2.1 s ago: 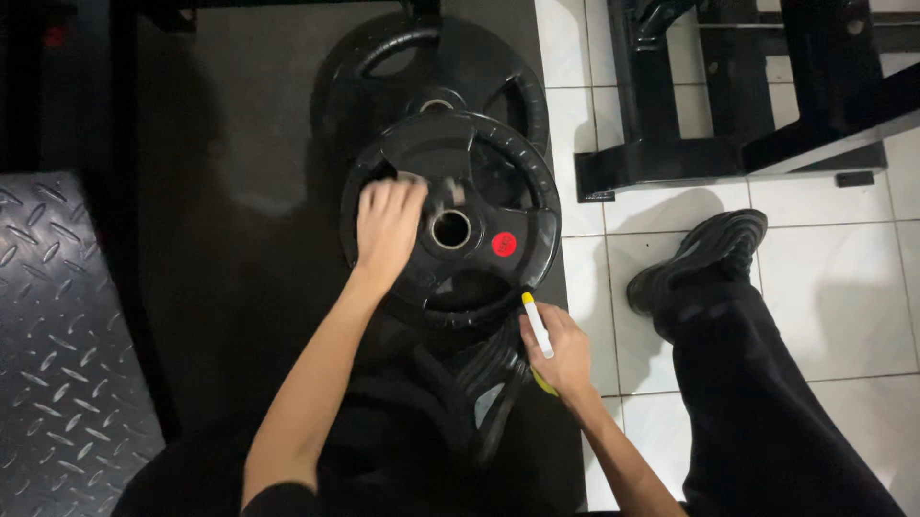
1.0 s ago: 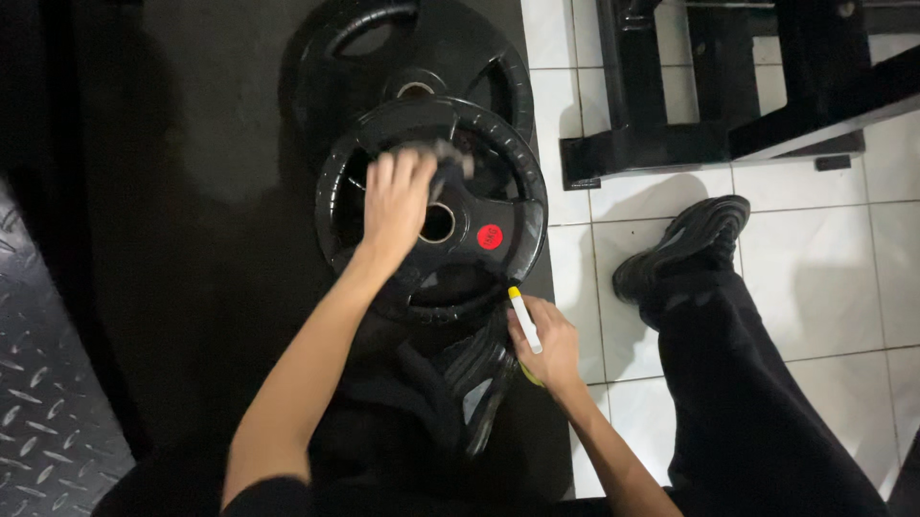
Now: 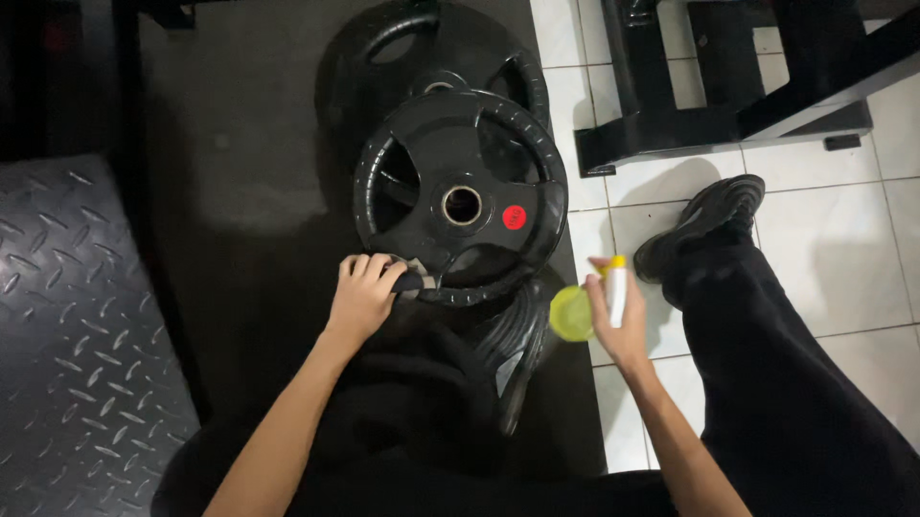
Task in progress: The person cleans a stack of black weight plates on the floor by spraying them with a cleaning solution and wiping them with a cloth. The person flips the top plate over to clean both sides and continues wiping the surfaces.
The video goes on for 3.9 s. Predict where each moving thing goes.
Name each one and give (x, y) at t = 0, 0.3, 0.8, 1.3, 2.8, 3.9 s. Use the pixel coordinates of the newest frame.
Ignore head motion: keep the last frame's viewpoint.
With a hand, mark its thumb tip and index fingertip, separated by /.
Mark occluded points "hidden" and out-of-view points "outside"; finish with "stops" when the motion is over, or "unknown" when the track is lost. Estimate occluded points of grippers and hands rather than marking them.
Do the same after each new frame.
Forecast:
black weight plate with red sticker: (461, 204) (461, 204) (457, 204) (460, 205) (405, 220) (291, 226)
grey and black cleaning cloth: (407, 277) (383, 259) (362, 202) (362, 206) (333, 216) (320, 291)
yellow spray bottle with white trigger: (586, 307) (581, 286) stops
left hand: (393, 291)/(402, 267) (376, 263)/(368, 245) (376, 206)/(341, 194) (379, 206)/(342, 194) (345, 215)/(330, 216) (379, 311)/(289, 248)
right hand: (591, 281)/(593, 263) (569, 286)/(600, 251) (626, 219)/(626, 187) (500, 143)/(537, 132) (428, 164)/(443, 131) (234, 135)/(251, 134)

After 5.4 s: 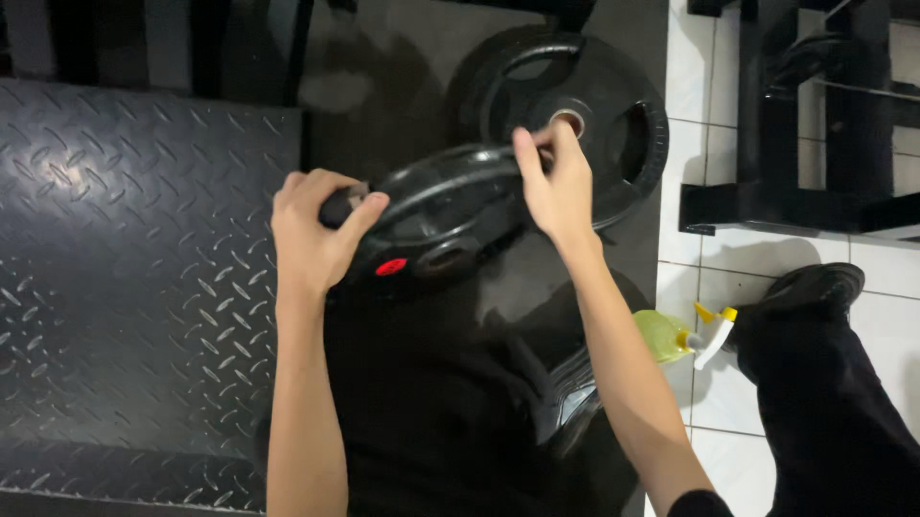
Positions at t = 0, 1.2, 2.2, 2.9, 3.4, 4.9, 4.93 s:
black weight plate with red sticker: (443, 227) (544, 232) (586, 171) (576, 154) (573, 160) (563, 208) (562, 207)
grey and black cleaning cloth: (345, 205) (585, 143) (618, 118) (482, 254) (486, 259) (492, 352) (491, 354)
left hand: (395, 203)/(366, 193) (692, 179)/(626, 169) (659, 106)/(643, 103) (556, 238)/(533, 226) (563, 230)/(534, 233) (551, 303)/(542, 288) (551, 304)/(542, 289)
right hand: (519, 135)/(532, 146) (726, 194)/(678, 179) (662, 221)/(688, 195) (551, 256)/(562, 229) (556, 293)/(575, 246) (548, 343)/(567, 289) (549, 341)/(567, 289)

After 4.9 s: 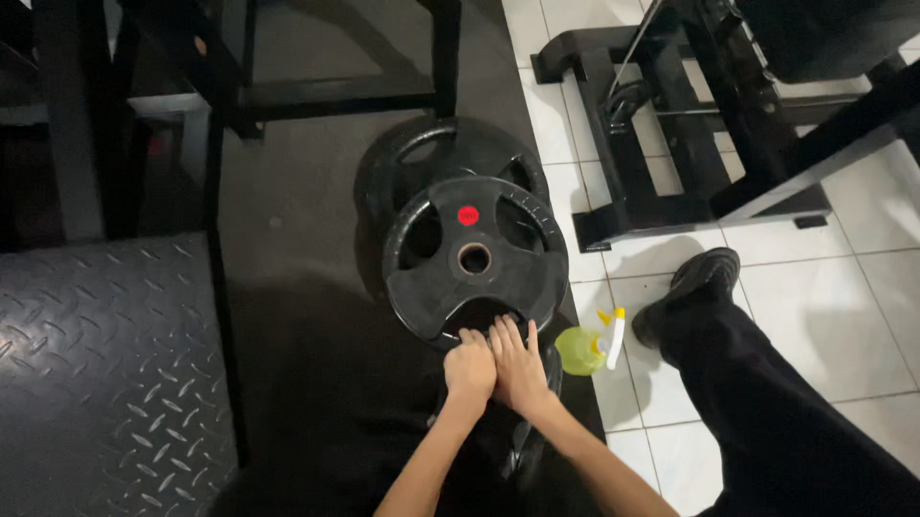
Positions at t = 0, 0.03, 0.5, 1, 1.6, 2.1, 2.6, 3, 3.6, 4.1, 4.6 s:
black weight plate with red sticker: (474, 260) (474, 259) (478, 280) stops
grey and black cleaning cloth: (440, 406) (438, 409) (452, 421) (460, 402) (404, 324) (318, 335) (321, 332) (345, 316) (351, 319) stops
yellow spray bottle with white trigger: (589, 348) (589, 348) (589, 348) (589, 348) (588, 346) (586, 334) (580, 340) (556, 338) (559, 328) (549, 357) (601, 343)
left hand: (482, 346)/(472, 335) (482, 347)/(472, 335) (488, 369)/(489, 349) (500, 355)/(478, 348) (339, 307)/(394, 284) (254, 307)/(305, 274) (252, 324)/(300, 293) (301, 289)/(330, 285) (308, 288)/(330, 286) (310, 290)/(334, 289) (314, 295)/(333, 293)
right hand: (489, 384)/(492, 330) (489, 383)/(493, 330) (493, 383)/(497, 343) (501, 405)/(499, 349) (602, 389)/(594, 312) (571, 340)/(557, 291) (517, 307)/(529, 318) (499, 288)/(524, 307) (499, 287)/(525, 303) (490, 338)/(516, 335) (535, 311)/(561, 313)

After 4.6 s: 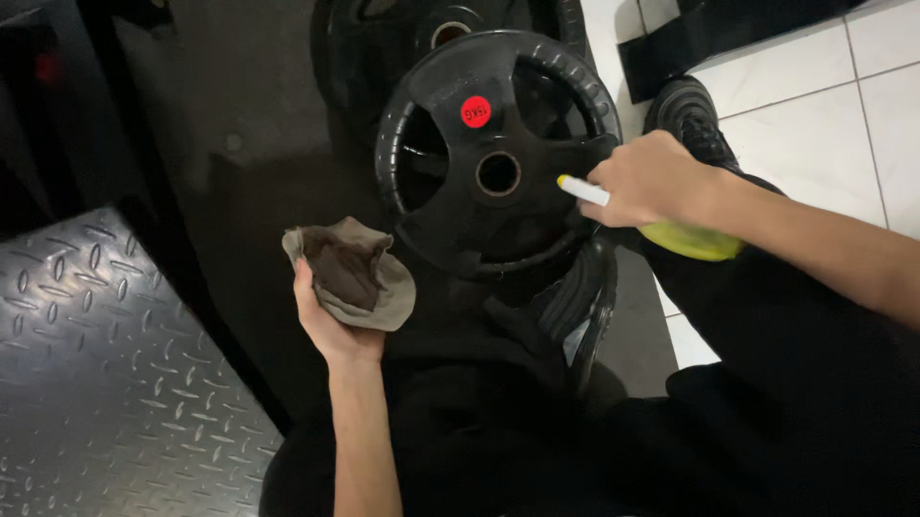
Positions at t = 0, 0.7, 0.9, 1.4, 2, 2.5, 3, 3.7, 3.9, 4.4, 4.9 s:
grey and black cleaning cloth: (349, 273) (355, 270) (357, 270) (356, 270) (324, 112) (490, 136) (472, 42) (369, 13) (501, 55) (486, 51) (431, 71)
yellow spray bottle with white trigger: (668, 225) (676, 224) (680, 213) (651, 205) (664, 221) (673, 226) stops
left hand: (287, 256)/(319, 234) (299, 251)/(327, 234) (300, 253)/(329, 236) (301, 249)/(322, 235) (382, 118)/(318, 116) (487, 165)/(507, 118) (485, 83)/(488, 27) (427, 53)/(394, 22) (536, 83)/(503, 17) (530, 49)/(493, 15) (438, 104)/(428, 61)
right hand: (581, 208)/(616, 200) (595, 195)/(626, 194) (596, 172)/(636, 182) (576, 171)/(618, 173) (592, 194)/(631, 185) (607, 191)/(644, 195) (602, 193)/(641, 194) (601, 197)/(639, 197) (605, 197)/(640, 198) stops

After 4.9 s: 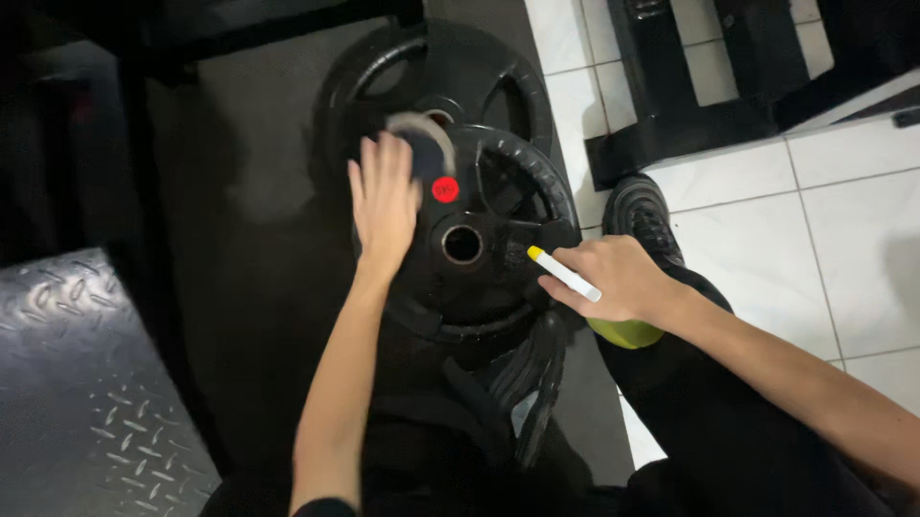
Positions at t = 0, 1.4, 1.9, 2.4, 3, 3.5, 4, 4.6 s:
grey and black cleaning cloth: (410, 154) (419, 273) (414, 312) (380, 189) (363, 272) (375, 177) (362, 248) (401, 208)
left hand: (414, 181)/(407, 146) (455, 290)/(440, 252) (421, 338)/(439, 315) (383, 175)/(371, 147) (365, 266)/(342, 258) (382, 191)/(362, 160) (370, 277)/(356, 247) (414, 219)/(395, 194)

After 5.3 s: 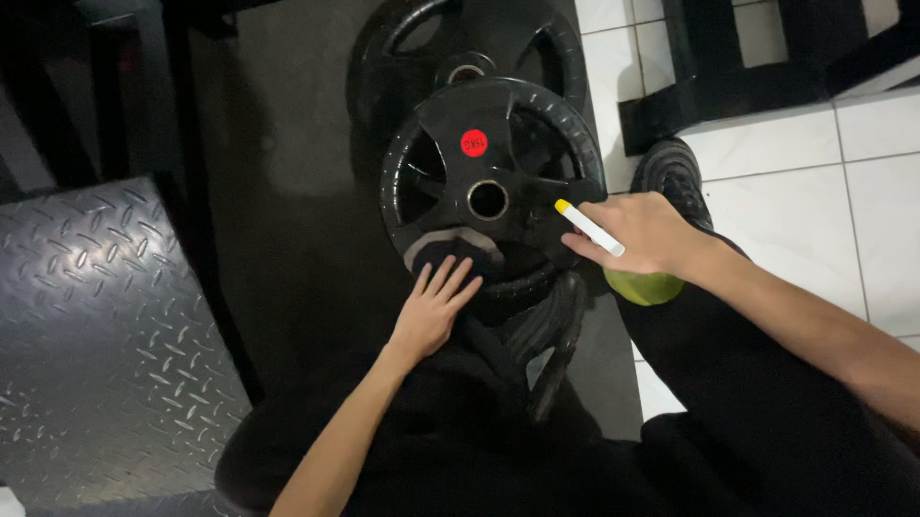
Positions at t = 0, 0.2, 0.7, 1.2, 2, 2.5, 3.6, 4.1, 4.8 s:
grey and black cleaning cloth: (454, 258) (454, 254) (506, 186) (535, 212) (535, 198) (555, 230) (494, 84) (593, 159) (533, 84)
yellow spray bottle with white trigger: (631, 269) (636, 268) (638, 261) (643, 257) (640, 242) (648, 232) (655, 235) (665, 241) (679, 241)
left hand: (451, 299)/(479, 274) (453, 289)/(478, 259) (523, 225)/(529, 184) (533, 231)/(552, 201) (534, 222)/(549, 190) (569, 265)/(595, 248) (542, 84)/(537, 77) (636, 212)/(620, 201) (552, 83)/(527, 82)
right hand: (571, 240)/(597, 233) (577, 235)/(600, 232) (587, 227)/(607, 228) (593, 224)/(611, 221) (593, 204)/(617, 204) (613, 185)/(630, 186) (611, 192)/(632, 196) (623, 213)/(645, 207) (637, 202)/(656, 207)

